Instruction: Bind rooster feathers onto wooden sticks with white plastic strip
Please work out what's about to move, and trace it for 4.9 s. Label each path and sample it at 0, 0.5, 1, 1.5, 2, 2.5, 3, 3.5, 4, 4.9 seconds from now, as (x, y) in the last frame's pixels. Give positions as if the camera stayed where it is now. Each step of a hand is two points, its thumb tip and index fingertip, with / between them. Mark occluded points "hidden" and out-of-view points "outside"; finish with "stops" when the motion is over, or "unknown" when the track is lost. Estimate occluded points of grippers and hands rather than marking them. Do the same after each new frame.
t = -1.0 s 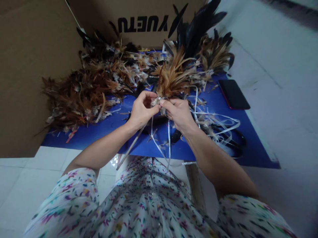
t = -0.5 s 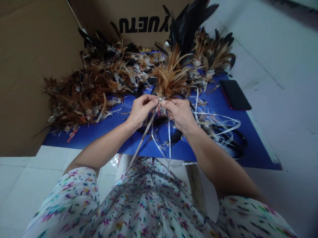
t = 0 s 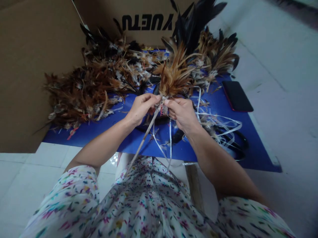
rooster feather bundle on wooden stick: (173, 77) (173, 77) (173, 79) (175, 78) (176, 76) (176, 77) (176, 78) (174, 76) (173, 77) (170, 84)
left hand: (163, 97)/(158, 102) (166, 103)/(157, 104) (167, 103)/(160, 105) (170, 104)/(161, 105) (169, 104)/(163, 100) (166, 101)/(159, 99) (157, 95)/(153, 100) (163, 96)/(155, 97) (163, 96)/(155, 97) (163, 104)/(160, 106)
right hand: (164, 101)/(172, 109) (165, 102)/(172, 109) (165, 100)/(162, 105) (164, 101)/(164, 106) (166, 102)/(163, 104) (163, 103)/(162, 105) (161, 103)/(161, 105) (162, 103)/(161, 104) (164, 102)/(162, 104) (166, 103)/(165, 106)

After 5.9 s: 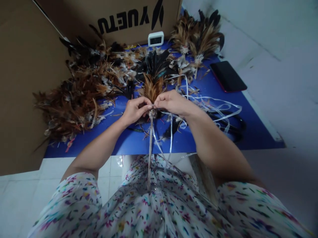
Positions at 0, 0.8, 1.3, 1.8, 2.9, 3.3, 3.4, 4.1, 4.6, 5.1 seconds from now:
white plastic strip: (189, 98) (187, 96) (190, 91) (194, 96) (190, 96) stops
left hand: (154, 107)/(151, 108) (157, 110)/(153, 110) (161, 111)/(154, 111) (161, 111)/(153, 110) (158, 112)/(150, 109) (156, 112)/(149, 109) (153, 110)/(150, 109) (150, 107)/(147, 107) (151, 106)/(145, 106) (149, 105)/(146, 101)
right hand: (155, 106)/(156, 108) (155, 109)/(156, 111) (158, 100)/(156, 102) (163, 105)/(158, 105) (155, 112)/(155, 114) (158, 108)/(153, 108) (157, 108)/(152, 108) (154, 104)/(150, 103) (155, 104)/(150, 104) (156, 103)/(151, 101)

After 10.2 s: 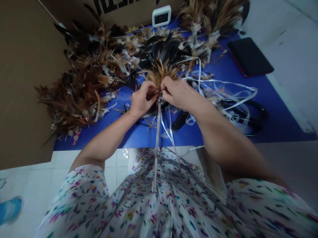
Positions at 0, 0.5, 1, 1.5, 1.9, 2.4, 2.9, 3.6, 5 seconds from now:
rooster feather bundle on wooden stick: (161, 73) (159, 74) (160, 75) (161, 76) (161, 75) (161, 76) (161, 76) (161, 76) (162, 65)
left hand: (160, 96)/(156, 87) (162, 96)/(155, 85) (161, 94)/(154, 81) (161, 96)/(155, 84) (160, 96)/(154, 84) (162, 96)/(154, 81) (162, 97)/(156, 83) (163, 98)/(155, 85) (158, 95)/(151, 92)
right hand: (164, 93)/(159, 90) (161, 94)/(160, 93) (163, 96)/(159, 95) (161, 95)/(161, 97) (165, 94)/(161, 94) (164, 95)/(161, 96) (163, 96)/(162, 96) (164, 94)/(164, 93) (167, 91)/(170, 93)

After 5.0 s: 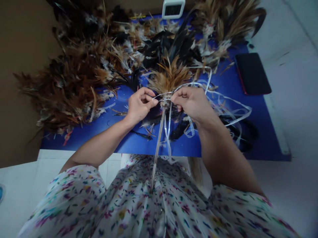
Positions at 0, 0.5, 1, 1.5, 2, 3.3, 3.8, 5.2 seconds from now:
rooster feather bundle on wooden stick: (168, 79) (168, 79) (168, 79) (181, 60) (181, 60) (181, 63) stops
white plastic strip: (206, 91) (208, 88) (210, 85) (212, 79) (212, 84) (211, 86) (212, 85) (213, 91)
left hand: (160, 101)/(153, 97) (155, 96)/(156, 93) (160, 79)/(156, 86) (173, 83)/(167, 75) (173, 76)/(168, 81) (173, 89)/(172, 90) (175, 90)/(171, 91) (166, 90)/(165, 88)
right hand: (170, 98)/(173, 101) (173, 92)/(173, 95) unknown

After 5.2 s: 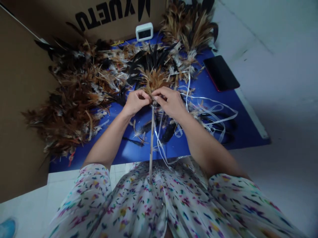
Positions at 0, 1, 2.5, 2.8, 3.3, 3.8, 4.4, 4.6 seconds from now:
rooster feather bundle on wooden stick: (153, 81) (152, 78) (149, 76) stops
white plastic strip: (187, 97) (184, 96) (185, 89) (184, 90) (183, 91) stops
left hand: (150, 102)/(149, 100) (147, 98)/(148, 100) (145, 97)/(145, 98) stops
right hand: (155, 97)/(151, 98) (153, 95)/(148, 95) (148, 95)/(145, 95) stops

